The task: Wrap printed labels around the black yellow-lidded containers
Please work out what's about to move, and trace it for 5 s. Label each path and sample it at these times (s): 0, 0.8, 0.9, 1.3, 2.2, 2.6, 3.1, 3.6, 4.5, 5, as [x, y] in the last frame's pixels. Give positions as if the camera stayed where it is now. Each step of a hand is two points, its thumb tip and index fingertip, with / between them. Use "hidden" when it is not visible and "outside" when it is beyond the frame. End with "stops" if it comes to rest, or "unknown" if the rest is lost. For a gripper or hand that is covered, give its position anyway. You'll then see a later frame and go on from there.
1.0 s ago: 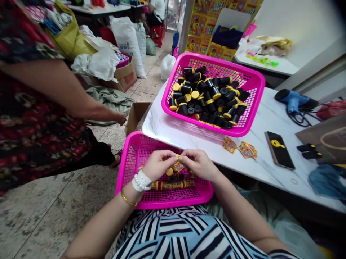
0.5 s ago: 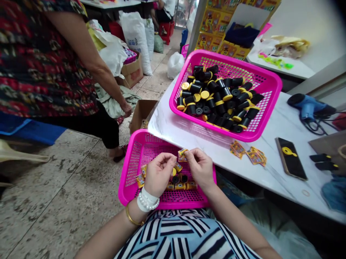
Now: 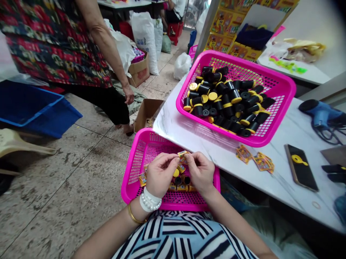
yellow printed label sleeve: [182, 156] [170, 155] [170, 152] [168, 150] [175, 153] [170, 155] [166, 148] [170, 143] [169, 172] [171, 177]
black yellow-lidded container: hidden hidden hidden [203, 124] [187, 153] [181, 155] [170, 149] [171, 144] [172, 171] [168, 179]
left hand: [178, 159]/[180, 158] [172, 155]/[170, 158] [171, 154]/[166, 162] [165, 151]/[164, 152] [173, 152]/[173, 153] [172, 155]/[173, 151] [168, 146]/[170, 145] [173, 144]/[174, 139] [168, 165]/[165, 174] [175, 166]/[172, 173]
right hand: [187, 156]/[187, 162] [186, 136]/[188, 140] [192, 112]/[201, 114] [200, 126]/[203, 113] [183, 156]/[184, 148] [177, 162]/[179, 149] [173, 153]/[168, 145] [176, 150]/[176, 141] [175, 180]/[172, 168] [180, 178]/[177, 174]

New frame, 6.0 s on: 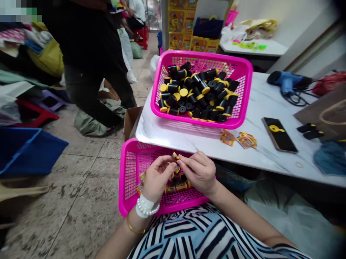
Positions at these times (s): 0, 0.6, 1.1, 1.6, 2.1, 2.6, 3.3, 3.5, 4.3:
yellow printed label sleeve: [176, 157] [167, 160] [166, 169] [168, 165] [168, 164] [168, 165] [164, 169] [160, 165] [158, 174]
left hand: [176, 164]/[174, 161] [166, 162]/[164, 160] [164, 164]/[163, 164] [158, 167]/[161, 167] [164, 169]/[163, 167] [161, 171]/[161, 168] [164, 173]/[163, 168] [158, 167]/[158, 171] [155, 171]/[158, 173]
right hand: [183, 162]/[179, 158] [171, 167]/[167, 164] [168, 164]/[173, 171] [172, 164]/[177, 173] [171, 167]/[175, 175] [171, 168]/[174, 176] [169, 169]/[169, 174] [165, 162]/[172, 172] unknown

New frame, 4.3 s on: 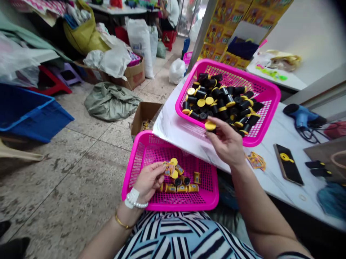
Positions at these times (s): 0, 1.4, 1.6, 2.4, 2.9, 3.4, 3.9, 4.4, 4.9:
yellow printed label sleeve: [169, 169] [171, 167] [171, 167] [173, 166] [172, 168] [172, 173] [172, 169] [177, 170] [174, 173]
black yellow-lidded container: hidden [183, 167] [182, 168] [184, 164] [182, 168] [183, 171] [181, 172] [181, 171] [176, 173]
left hand: [169, 166]/[168, 168] [169, 165]/[168, 166] [169, 165]/[168, 166] [170, 165]/[168, 166] [171, 166]/[170, 167] [169, 176]/[169, 176] [176, 171]/[174, 167] [177, 169]/[177, 166] [178, 175]/[176, 171]

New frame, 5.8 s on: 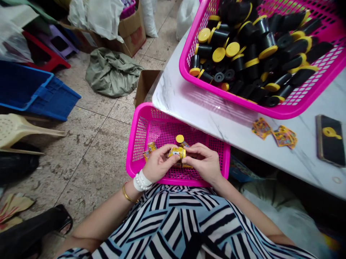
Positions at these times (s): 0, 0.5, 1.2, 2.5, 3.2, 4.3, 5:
yellow printed label sleeve: [176, 153] [178, 151] [180, 159] [187, 146] [181, 156] hidden hidden
black yellow-lidded container: [178, 153] [180, 151] [182, 160] [183, 148] [179, 158] [165, 138] [165, 138]
left hand: [180, 157]/[179, 149] [179, 150]/[177, 147] [179, 150]/[182, 155] [188, 148]/[183, 141] [183, 150]/[180, 152] [176, 148]/[171, 140] [174, 147]/[170, 141]
right hand: [182, 160]/[185, 151] [183, 158]/[186, 149] [186, 162]/[184, 156] [188, 162]/[193, 144] [183, 167]/[183, 154] [243, 130]/[248, 123] [244, 132]/[254, 125]

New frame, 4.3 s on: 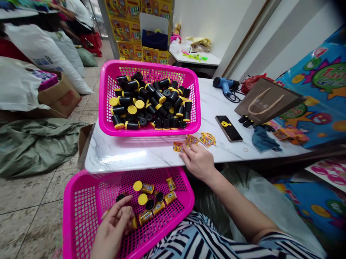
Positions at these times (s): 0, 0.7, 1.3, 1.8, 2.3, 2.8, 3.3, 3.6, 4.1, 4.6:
yellow printed label sleeve: [178, 147] [176, 147] [172, 152] [171, 154] [167, 162] [167, 161] [166, 155] [159, 168] [145, 196] [144, 199]
small pile of printed labels: [191, 141] [188, 142] [183, 145] [183, 148] stops
left hand: [131, 208]/[129, 197] [129, 208]/[128, 199] [128, 209]/[129, 200] [141, 208]/[142, 201] [159, 184]/[160, 181] [159, 176]/[161, 177] [159, 178]/[161, 179] [156, 182]/[160, 181] [145, 198]/[144, 206] [123, 205]/[127, 211]
right hand: [182, 153]/[183, 144] [183, 154]/[187, 144] [184, 152]/[187, 143] [172, 164]/[174, 150] [163, 181]/[161, 178] [169, 166]/[167, 166] [168, 159]/[165, 154] [169, 173]/[159, 166] [151, 205]/[147, 183] [142, 190]/[151, 201]

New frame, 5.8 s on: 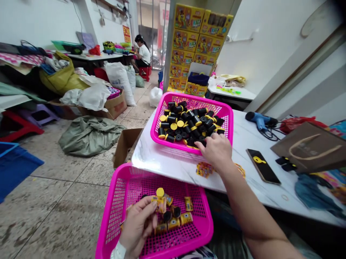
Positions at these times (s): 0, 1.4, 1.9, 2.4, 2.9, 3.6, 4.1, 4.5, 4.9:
yellow printed label sleeve: [161, 205] [163, 199] [157, 208] [165, 206] [164, 209] [165, 212] [165, 209] [165, 208] [168, 212]
black yellow-lidded container: hidden [174, 197] [167, 209] [170, 207] [166, 209] [167, 213] [167, 208] [167, 208] [170, 213]
left hand: [158, 201]/[158, 205] [160, 199]/[162, 198] [165, 209]/[164, 203] [164, 202]/[168, 201] [170, 213]/[169, 200] [167, 209]/[167, 214] [170, 209]/[169, 204] [163, 206]/[164, 203] [168, 207]/[169, 207]
right hand: [195, 142]/[203, 146] [170, 202]/[169, 194] [166, 220]/[163, 202] [175, 214]/[170, 201] [172, 215]/[171, 201] [172, 221]/[170, 206] [173, 214]/[174, 205] [172, 217]/[174, 205] [174, 209]/[172, 211]

